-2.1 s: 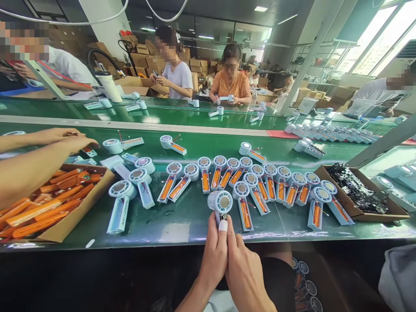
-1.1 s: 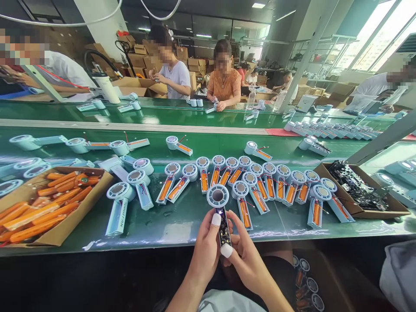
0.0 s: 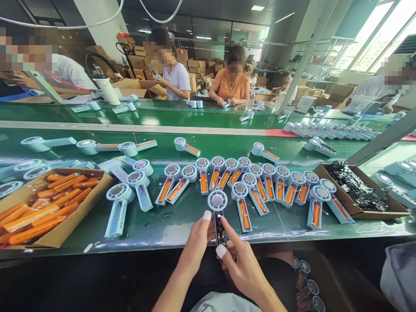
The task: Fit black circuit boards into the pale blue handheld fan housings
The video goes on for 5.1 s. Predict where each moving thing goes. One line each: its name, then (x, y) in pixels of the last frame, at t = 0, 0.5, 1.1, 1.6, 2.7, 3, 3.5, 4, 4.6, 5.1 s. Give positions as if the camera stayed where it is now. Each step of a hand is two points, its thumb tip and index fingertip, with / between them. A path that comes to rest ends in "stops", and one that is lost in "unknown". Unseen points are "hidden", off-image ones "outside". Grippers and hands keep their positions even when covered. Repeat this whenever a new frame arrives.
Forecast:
black circuit board: (220, 231) (219, 224) (217, 226) (215, 224) (212, 216) stops
pale blue handheld fan housing: (242, 205) (242, 205) (242, 205) (242, 205) (242, 205) (242, 205) (247, 221) (245, 214) (246, 215) (244, 219)
black circuit board: hidden hidden hidden hidden (239, 234) (229, 232) (232, 236) (228, 221) (229, 236) (227, 229)
left hand: (213, 210)/(220, 219) (213, 217)/(216, 216) (222, 233)/(214, 217) (217, 230)/(213, 214) (243, 235)/(251, 234) (228, 240)/(234, 226) (238, 234)/(238, 232) (230, 229)/(228, 216) (240, 239)/(234, 229) (234, 228)/(237, 230)
right hand: (218, 247)/(220, 218) (221, 240)/(223, 215) (354, 189)/(349, 186) (346, 179)/(351, 180) (252, 216)/(243, 212) (251, 208)/(246, 204) (255, 213)/(251, 214) (248, 223)/(243, 222) (251, 215)/(244, 215) (247, 220)/(240, 218)

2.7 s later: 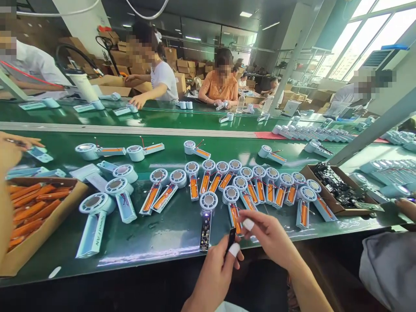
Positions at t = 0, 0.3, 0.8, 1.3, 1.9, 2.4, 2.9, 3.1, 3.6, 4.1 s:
pale blue handheld fan housing: (233, 209) (233, 209) (239, 228) (237, 220) (237, 222) (236, 226) stops
black circuit board: (231, 242) (221, 240) (224, 244) (220, 229) (221, 245) (219, 237) (220, 231) (221, 230) (214, 228) (214, 228)
left hand: (235, 244)/(243, 241) (220, 249)/(226, 233) (230, 242)/(230, 239) (222, 237)/(220, 223) (232, 247)/(226, 236) (225, 237)/(229, 238) (226, 228)/(227, 238) (231, 225)/(230, 234) (228, 226)/(228, 226) (226, 227)/(228, 225)
right hand: (243, 223)/(235, 218) (243, 214)/(238, 209) (246, 219)/(243, 219) (240, 229)/(235, 228) (242, 221)/(236, 221) (239, 226)/(232, 224) (236, 228)/(227, 225) (237, 229)/(226, 221) (239, 235)/(230, 221) (234, 227)/(226, 226)

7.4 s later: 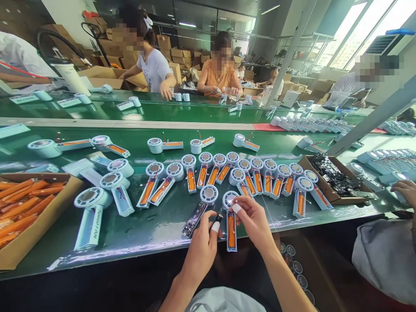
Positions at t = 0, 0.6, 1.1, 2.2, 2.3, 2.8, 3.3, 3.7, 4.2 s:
left hand: (215, 224)/(218, 215) (214, 223)/(218, 216) (214, 228)/(221, 217) (218, 220)/(225, 216) (217, 222)/(224, 213) (212, 229)/(224, 212) (208, 234)/(225, 217) (213, 225)/(217, 214) (215, 230)/(224, 220)
right hand: (235, 205)/(231, 203) (228, 216)/(220, 216) (229, 218)/(223, 221) (229, 215)/(221, 215) (231, 216)/(224, 212) (242, 218)/(237, 219) (225, 212)/(221, 211) (227, 215)/(221, 216) (228, 217)/(222, 219)

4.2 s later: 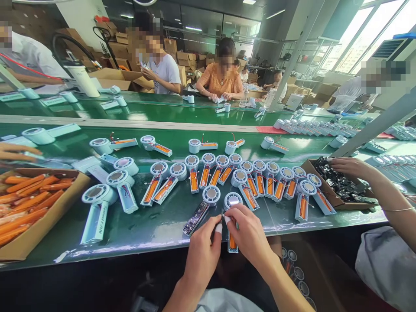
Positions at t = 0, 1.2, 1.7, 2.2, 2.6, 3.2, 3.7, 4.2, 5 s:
pale blue handheld fan housing: (233, 219) (232, 222) (230, 225) (230, 219) (235, 216) (246, 223) (248, 226) (240, 220) (237, 219)
black circuit board: (221, 219) (247, 247) (244, 266) (243, 219) (261, 230) (257, 247) (261, 245) (253, 236) (249, 233)
left hand: (215, 230)/(225, 220) (230, 239)/(236, 219) (232, 227)/(239, 226) (234, 219)/(233, 216) (239, 220)/(237, 211) (246, 224)/(246, 224) (252, 229)/(249, 218) (244, 221)/(244, 226) (235, 214)/(240, 212)
right hand: (229, 218)/(223, 219) (237, 224)/(237, 217) (231, 247)/(227, 238) (244, 223)/(245, 212) (256, 230)/(255, 223) (254, 253)/(252, 261) (259, 227)/(258, 251) (254, 244)/(250, 224) (255, 242)/(249, 220)

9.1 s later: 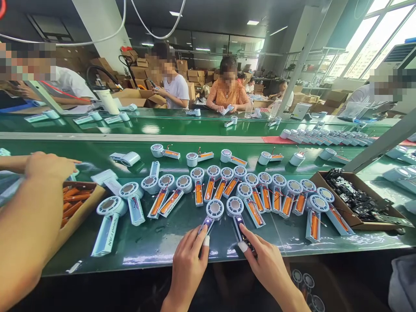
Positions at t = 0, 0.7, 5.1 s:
right hand: (248, 243)/(239, 224) (248, 243)/(239, 224) (223, 245)/(231, 227)

